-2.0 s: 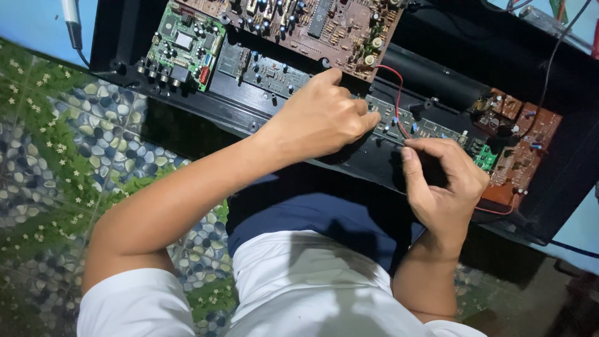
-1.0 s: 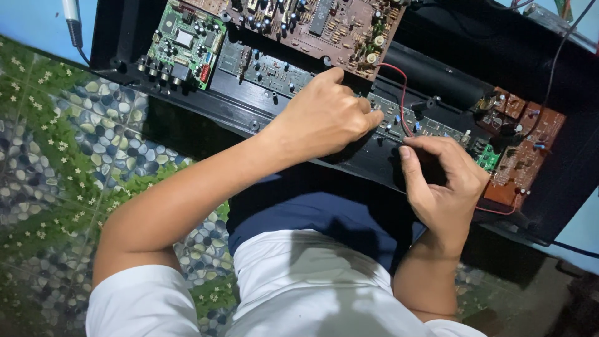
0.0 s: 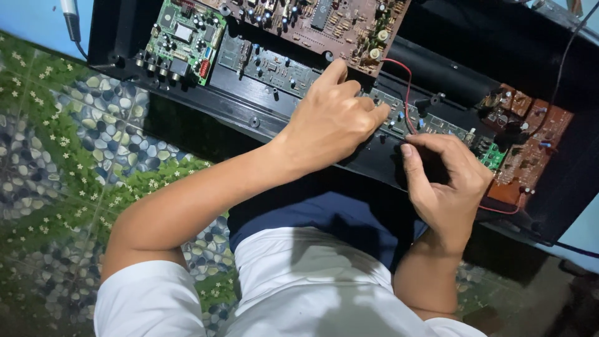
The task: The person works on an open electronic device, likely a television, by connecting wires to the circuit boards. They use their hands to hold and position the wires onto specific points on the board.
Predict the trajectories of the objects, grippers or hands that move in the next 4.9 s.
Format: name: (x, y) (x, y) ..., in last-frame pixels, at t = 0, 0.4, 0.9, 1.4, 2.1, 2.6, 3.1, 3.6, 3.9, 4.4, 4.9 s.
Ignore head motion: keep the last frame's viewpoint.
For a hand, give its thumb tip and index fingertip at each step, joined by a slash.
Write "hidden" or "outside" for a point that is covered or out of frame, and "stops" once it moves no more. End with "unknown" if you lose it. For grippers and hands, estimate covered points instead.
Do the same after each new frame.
short thin jumper wire: (390, 134) (394, 134) (406, 155) (407, 158) (336, 172) (333, 175) (328, 141) (355, 185) (358, 187) (356, 187) (365, 173)
left hand: (374, 108)/(366, 116) (378, 108)/(372, 112) (388, 158)/(396, 152) (386, 163)/(393, 157) (341, 110)/(354, 95) (338, 128)/(348, 112) (370, 189)/(383, 169) (339, 184)/(351, 176) (340, 187)/(352, 182) (337, 180)/(350, 178) (332, 164)/(346, 167)
right hand: (408, 149)/(413, 138) (412, 149)/(419, 136) (393, 159)/(413, 143) (419, 161)/(427, 157) (333, 197)/(344, 175) (345, 183)/(346, 176) (371, 181)/(378, 174) (369, 185)/(365, 182) (372, 186)/(368, 185) (371, 185)/(366, 184) (455, 160)/(450, 143)

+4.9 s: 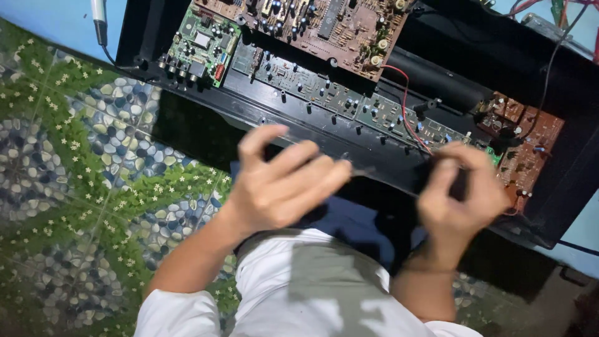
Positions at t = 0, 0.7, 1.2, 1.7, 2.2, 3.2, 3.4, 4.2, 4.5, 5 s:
short thin jumper wire: (367, 173) (404, 141) stops
left hand: (336, 163)/(349, 165) (371, 116)/(367, 116) (375, 112)/(363, 116) (372, 113)/(364, 115) (373, 113)/(361, 115) (373, 116)/(365, 116) (375, 114)/(366, 116) (372, 109)/(365, 112) (372, 115)/(366, 113) (374, 116)/(366, 113)
right hand: (449, 163)/(444, 148) (444, 153)/(459, 139) (441, 151)/(459, 138) (439, 152)/(456, 138) (438, 152)/(455, 139) (435, 152)/(451, 137) stops

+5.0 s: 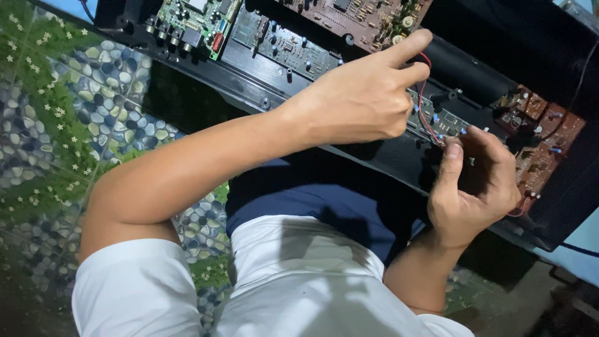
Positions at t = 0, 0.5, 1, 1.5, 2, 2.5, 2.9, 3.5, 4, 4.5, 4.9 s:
short thin jumper wire: (423, 136) (422, 135) (421, 134) (421, 133) (419, 131) (418, 130) (418, 130) (417, 130) (344, 95) (308, 74) (329, 71)
left hand: (393, 105)/(383, 101) (391, 102)/(382, 99) (391, 104)/(382, 101) (390, 103)/(383, 98) (392, 102)/(381, 101) (394, 100)/(381, 100) (394, 98)/(379, 100) (405, 94)/(405, 92) (295, 75)/(293, 52) (219, 124)/(221, 120) (235, 132)/(235, 129)
right hand: (455, 145)/(475, 130) (454, 145)/(474, 130) (454, 143)/(475, 128) (454, 143)/(474, 128) (453, 141)/(472, 126) (452, 142)/(472, 126) (452, 140)/(472, 124) (443, 138)/(461, 124) (383, 122)/(390, 101) (313, 86)/(310, 69) (344, 71)/(340, 56)

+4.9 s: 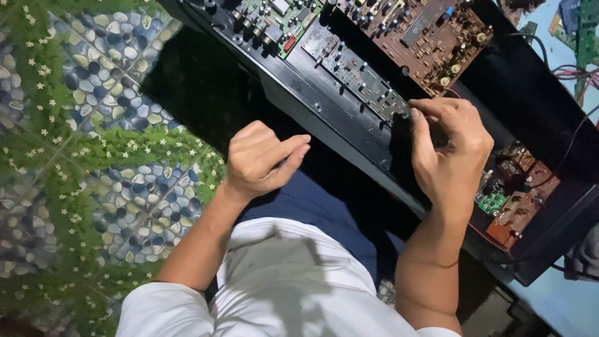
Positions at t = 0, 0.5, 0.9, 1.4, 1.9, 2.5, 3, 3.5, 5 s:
short thin jumper wire: (402, 110) (413, 119) (424, 120) (423, 123) (426, 116) (413, 109) (407, 109) (421, 113) (410, 105)
left hand: (301, 141)/(305, 139) (376, 128)/(382, 110) (399, 130)/(415, 117) (401, 127)/(417, 110) (394, 111)/(414, 95) (428, 188)/(402, 169) (427, 185)/(397, 173) (425, 184)/(413, 153) (425, 181)/(405, 167)
right hand: (416, 114)/(418, 102) (421, 123)/(434, 105) (422, 133)/(434, 114) (427, 130)/(432, 124) (437, 119)/(437, 120) (420, 111)/(422, 111) (415, 112)/(417, 110) (433, 120)/(439, 113) (420, 113)/(426, 106)

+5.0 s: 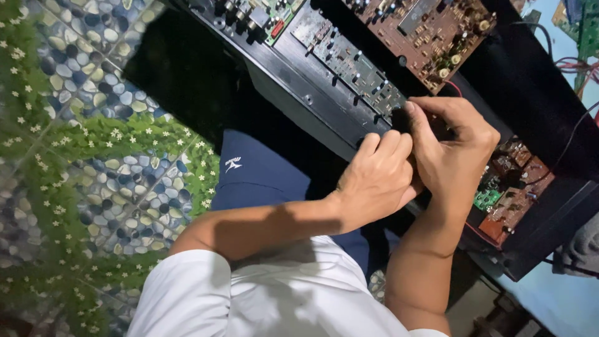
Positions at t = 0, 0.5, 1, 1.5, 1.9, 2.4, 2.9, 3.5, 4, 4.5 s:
short thin jumper wire: (403, 99) (410, 103) (416, 101) (421, 99) (426, 100) (444, 100) (437, 99) (401, 98) (398, 96) (396, 97)
left hand: (416, 177)/(397, 163) (415, 176)/(400, 152) (417, 168)/(409, 141) (418, 164)/(418, 148) (417, 170)/(412, 162) (424, 173)/(416, 156) (414, 159)/(413, 155) (413, 163)/(408, 169) (414, 156)/(410, 162) (413, 156)/(409, 163)
right hand: (414, 107)/(419, 100) (424, 110)/(427, 103) (429, 109)/(430, 102) (435, 108)/(437, 100) (440, 111)/(443, 103) (453, 108)/(458, 98) (446, 110)/(450, 102) (411, 105)/(417, 92) (406, 101)/(414, 92) (406, 101)/(413, 93)

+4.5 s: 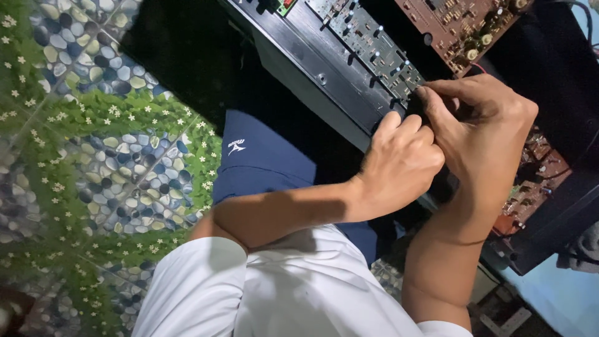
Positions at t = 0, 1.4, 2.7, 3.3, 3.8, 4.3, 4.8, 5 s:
left hand: (430, 151)/(425, 157) (432, 151)/(426, 159) (434, 150)/(427, 156) (431, 152)/(427, 157) (424, 128)/(423, 110) (385, 87)/(389, 55) stops

